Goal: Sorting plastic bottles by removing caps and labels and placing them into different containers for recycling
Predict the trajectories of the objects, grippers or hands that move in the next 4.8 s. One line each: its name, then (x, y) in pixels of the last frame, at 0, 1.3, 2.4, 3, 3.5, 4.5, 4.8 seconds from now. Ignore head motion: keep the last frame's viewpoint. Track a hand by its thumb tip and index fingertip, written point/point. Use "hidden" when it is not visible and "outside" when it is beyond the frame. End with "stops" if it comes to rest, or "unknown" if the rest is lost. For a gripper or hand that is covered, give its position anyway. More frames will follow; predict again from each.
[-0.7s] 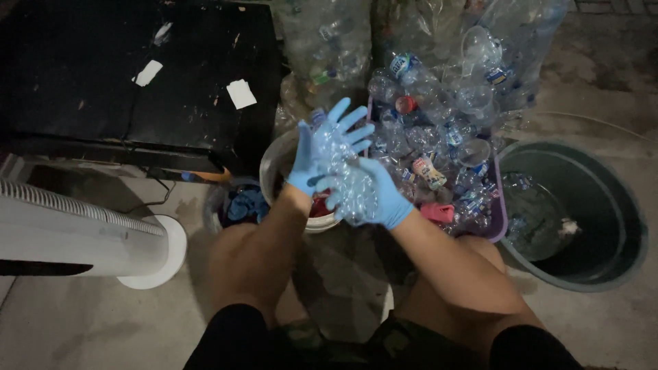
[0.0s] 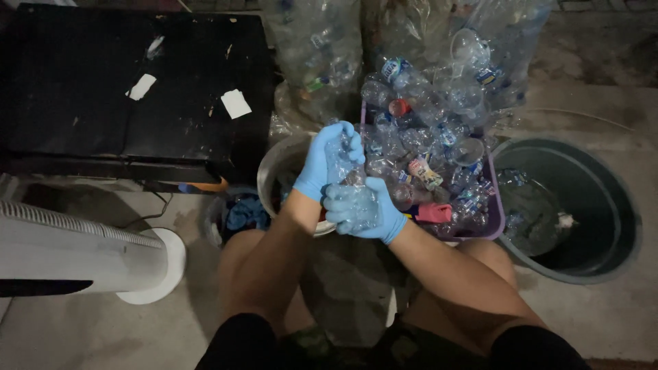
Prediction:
left hand: (335, 125)/(348, 131) (334, 145)/(356, 137) (367, 150)/(361, 150) (359, 142)/(358, 140) (355, 162)/(350, 162) (339, 153)/(340, 152) (340, 162)/(337, 165)
right hand: (369, 177)/(328, 187) (359, 186)/(350, 192) (344, 203)/(352, 191) (347, 184)/(343, 196) (344, 200)/(349, 199) (334, 199)/(344, 196) (342, 207)/(347, 200)

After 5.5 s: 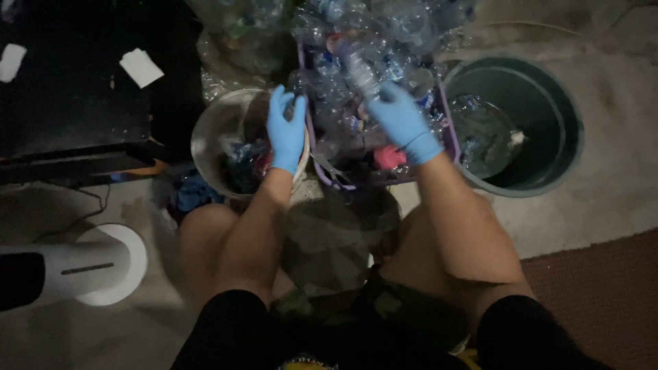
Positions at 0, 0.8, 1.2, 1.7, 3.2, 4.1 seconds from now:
clear plastic bottle without label: (363, 78) (542, 157) (535, 156) (535, 156) hidden hidden
clear plastic bottle with blue label: hidden hidden hidden hidden (323, 140) (289, 123)
left hand: (303, 100)/(282, 89) (318, 130)/(297, 110) (315, 134)/(298, 114) (322, 135)/(308, 115) (319, 143)/(313, 107) (292, 127)/(285, 108)
right hand: (370, 107)/(369, 94) (526, 154)/(522, 172) (507, 171)/(506, 179) (491, 134)/(490, 133) (315, 126)/(324, 95) (346, 183)/(355, 171)

